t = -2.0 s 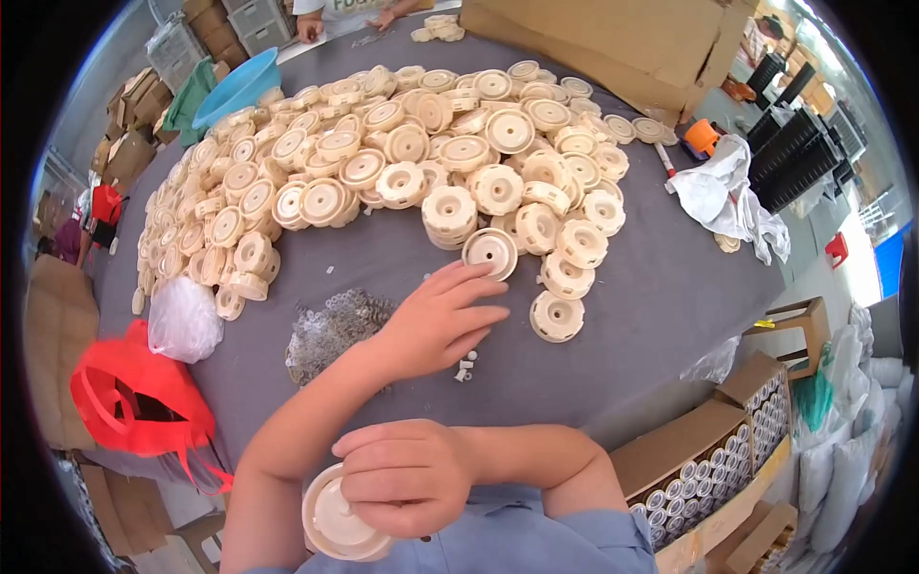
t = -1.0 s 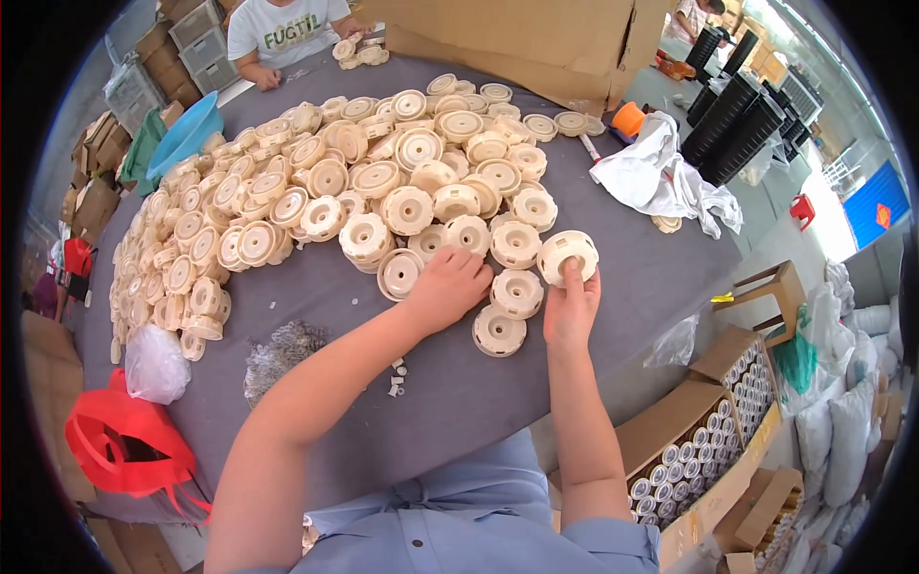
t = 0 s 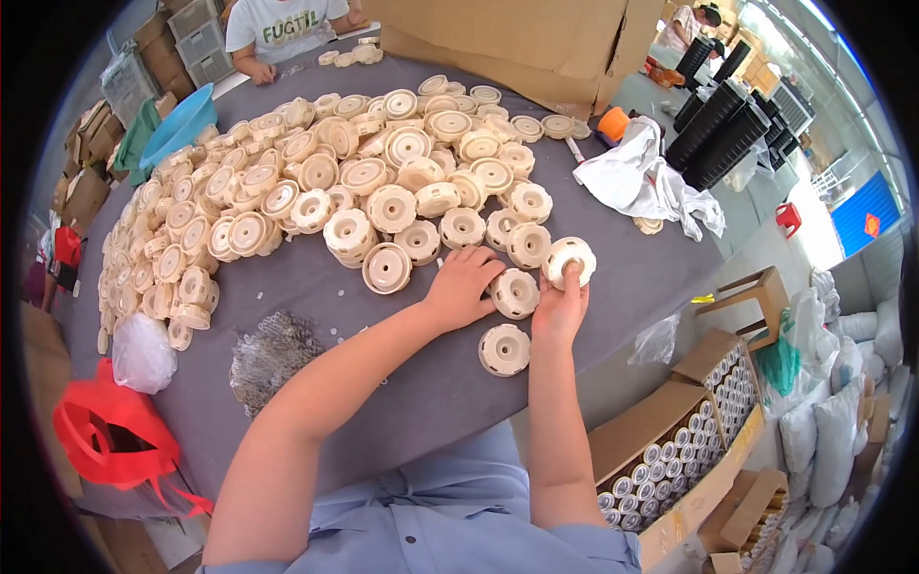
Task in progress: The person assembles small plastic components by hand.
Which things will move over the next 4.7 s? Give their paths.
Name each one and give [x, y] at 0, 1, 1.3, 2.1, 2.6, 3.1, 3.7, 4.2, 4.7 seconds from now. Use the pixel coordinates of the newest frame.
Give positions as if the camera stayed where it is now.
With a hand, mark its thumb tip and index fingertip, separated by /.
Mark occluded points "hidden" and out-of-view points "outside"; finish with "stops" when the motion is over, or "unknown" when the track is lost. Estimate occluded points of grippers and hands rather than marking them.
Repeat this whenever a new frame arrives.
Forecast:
cream plastic wheel: [569, 263] [432, 246] [512, 269] [338, 284] [283, 413] [284, 405] [285, 404] [284, 402] [277, 387]
cream plastic wheel: [504, 349] [381, 353] [365, 349] stops
cream plastic wheel: [514, 293] [382, 296] stops
left hand: [498, 302]/[502, 272] [379, 387]/[372, 342] [300, 393]/[275, 353] [212, 328]/[210, 317] [244, 356]/[244, 350] [259, 382]/[257, 376] [261, 391]/[264, 384] [261, 394]/[262, 384] [277, 417]/[263, 368]
right hand: [576, 263]/[574, 255] [438, 245]/[444, 238] [514, 263]/[522, 256] [335, 285]/[346, 263] [298, 409]/[275, 397] [297, 398]/[276, 391] [292, 396]/[274, 385] [287, 396]/[274, 383] [292, 384]/[277, 372]

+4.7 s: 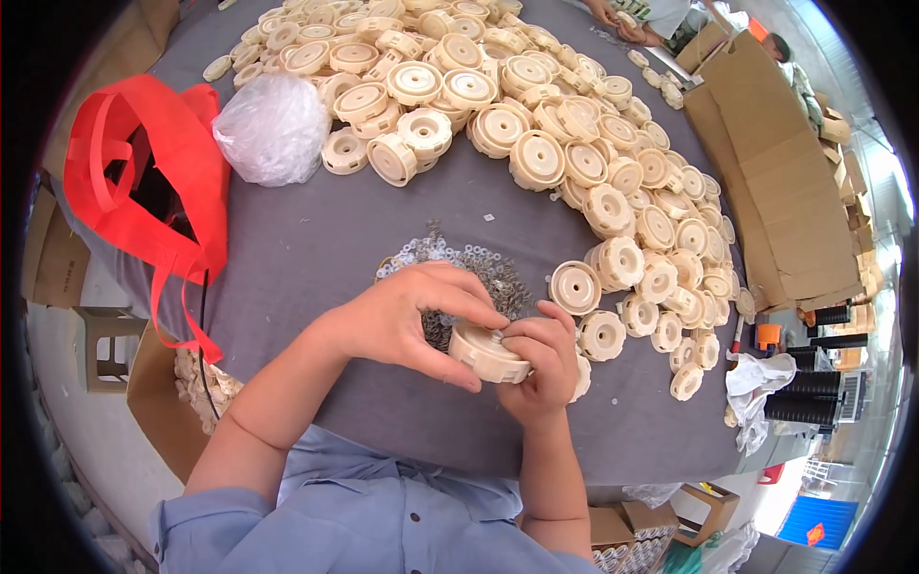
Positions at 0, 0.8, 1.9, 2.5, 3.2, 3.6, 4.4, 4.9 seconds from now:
cream plastic wheel: [490, 353] [492, 364] [493, 373] [491, 365] [502, 379] [507, 369] [475, 373] [494, 362]
left hand: [469, 385]/[499, 327] [474, 392]/[500, 344] [481, 404]/[497, 358] [489, 389]/[507, 344] [485, 382]/[512, 367] [489, 376]/[514, 360] [466, 352]/[476, 341] [475, 383]/[504, 349]
right hand: [488, 350]/[507, 342] [488, 356]/[513, 347] [488, 366]/[511, 355] [489, 361]/[510, 348] [505, 371]/[526, 369] [502, 356]/[523, 349] [485, 362]/[489, 350] [491, 351]/[513, 345]

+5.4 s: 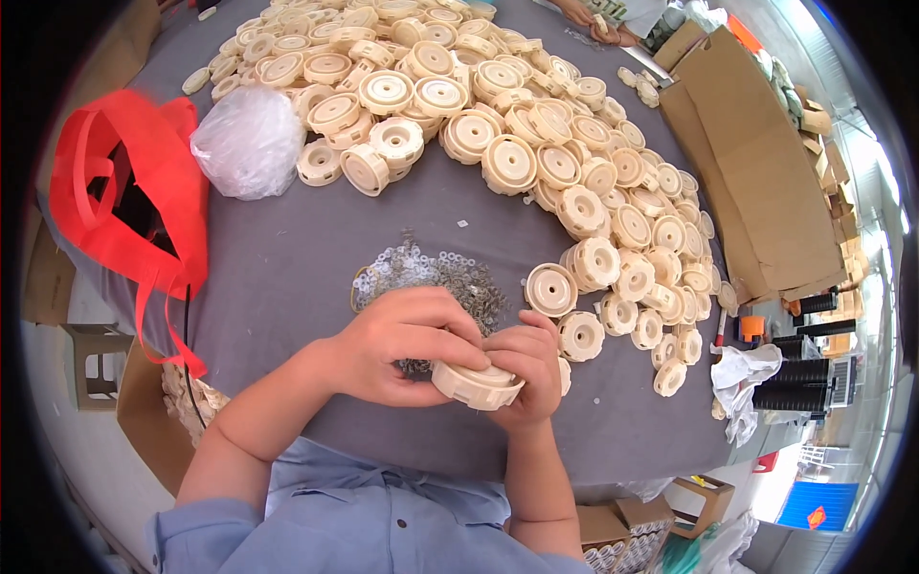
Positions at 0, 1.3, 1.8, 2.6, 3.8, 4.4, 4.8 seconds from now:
cream plastic wheel: [477, 383] [435, 385] [454, 378] [486, 363] [494, 315] [502, 300] [494, 357]
left hand: [453, 389]/[484, 365] [426, 370]/[438, 360] [447, 367]/[459, 350] [460, 371]/[479, 340] [480, 337]/[483, 306] [473, 336]/[484, 291] [472, 374]/[494, 345]
right hand: [463, 364]/[491, 351] [450, 372]/[454, 364] [458, 364]/[470, 352] [469, 359]/[497, 341] [484, 342]/[501, 318] [498, 319]/[526, 288] [490, 345]/[516, 340]

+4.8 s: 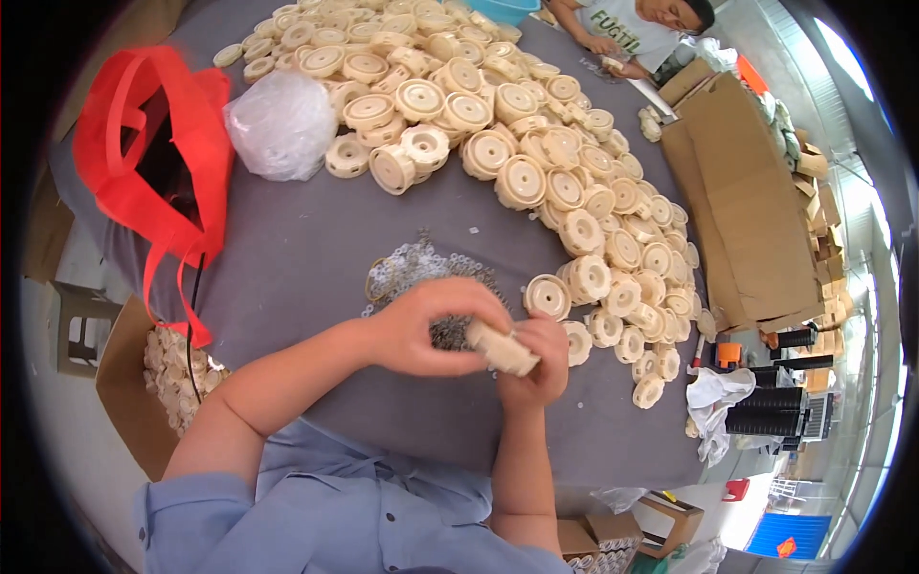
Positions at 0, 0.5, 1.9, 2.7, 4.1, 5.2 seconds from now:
cream plastic wheel: [501, 349] [503, 381] [456, 341] [463, 320] [472, 341] [484, 316]
left hand: [481, 362]/[505, 336] [479, 393]/[505, 367] [444, 376]/[467, 330] [456, 338]/[474, 294] [472, 359]/[468, 328] [480, 337]/[473, 313]
right hand: [496, 340]/[521, 336] [497, 366]/[523, 361] [462, 344]/[480, 330] [459, 332]/[480, 316] [467, 349]/[485, 334] [479, 325]/[499, 314]

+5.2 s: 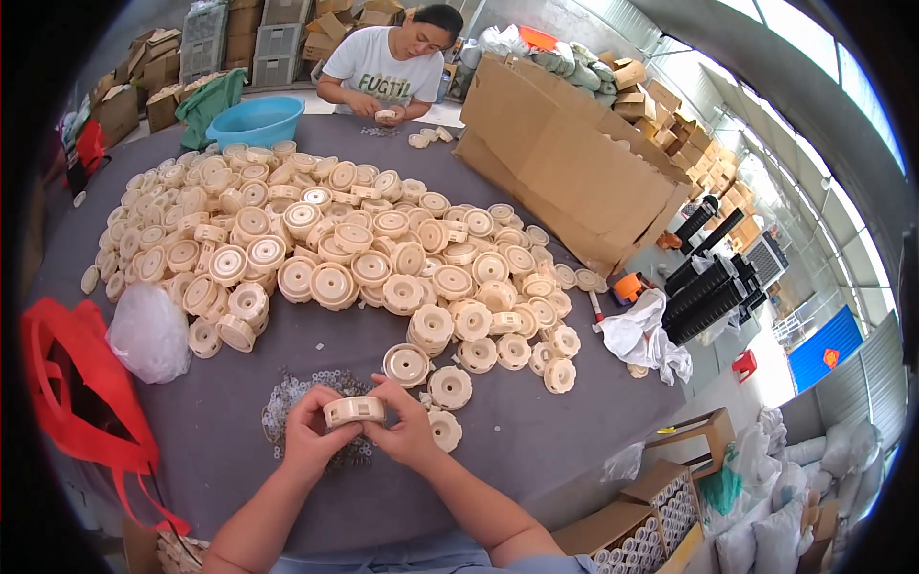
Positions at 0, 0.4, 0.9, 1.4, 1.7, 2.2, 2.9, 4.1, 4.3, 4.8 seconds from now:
cream plastic wheel: [355, 412] [354, 414] [345, 416] [339, 423] [366, 444] [370, 450] [332, 403] [221, 395] stops
left hand: [360, 430]/[342, 415] [361, 433]/[352, 402] [353, 430]/[333, 418] [348, 432]/[332, 412] [371, 460]/[361, 419] [369, 461]/[356, 434] [337, 410]/[322, 376] [299, 404]/[295, 381] [305, 407]/[303, 385] [312, 414]/[308, 393]
right hand: [358, 420]/[365, 404] [358, 423]/[362, 402] [352, 425]/[355, 402] [353, 428]/[351, 411] [373, 447]/[374, 436] [363, 447]/[380, 437] [362, 435]/[375, 392] [462, 344]/[464, 340] [465, 339]/[468, 341] [462, 355]/[470, 355]

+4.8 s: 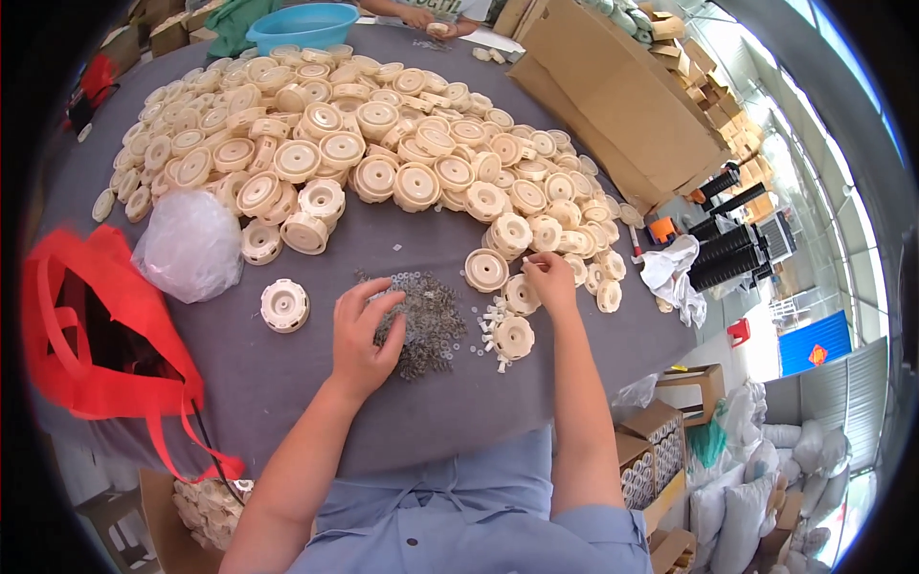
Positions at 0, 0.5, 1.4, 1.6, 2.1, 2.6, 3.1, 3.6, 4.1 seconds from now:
small white plastic pin: [527, 261] [529, 286] [490, 286] [475, 307] [473, 281] [458, 301] [466, 304] [464, 307] [452, 306]
small metal spring: hidden hidden hidden hidden hidden hidden hidden [366, 375] [426, 311]
left hand: [396, 319]/[398, 296] [395, 316]/[397, 301] [440, 305]/[444, 292] [444, 314]/[444, 302] [392, 311]/[395, 286] [364, 268]/[361, 259] [343, 381]/[336, 371] [361, 385]/[359, 376] [418, 315]/[419, 311]
right hand: [524, 268]/[530, 268] [534, 291]/[534, 280] [492, 293]/[490, 285] [480, 309]/[478, 300] [474, 291]/[473, 280] [463, 306]/[462, 296] [468, 307]/[468, 300] [467, 309]/[465, 303] [459, 309]/[453, 301]

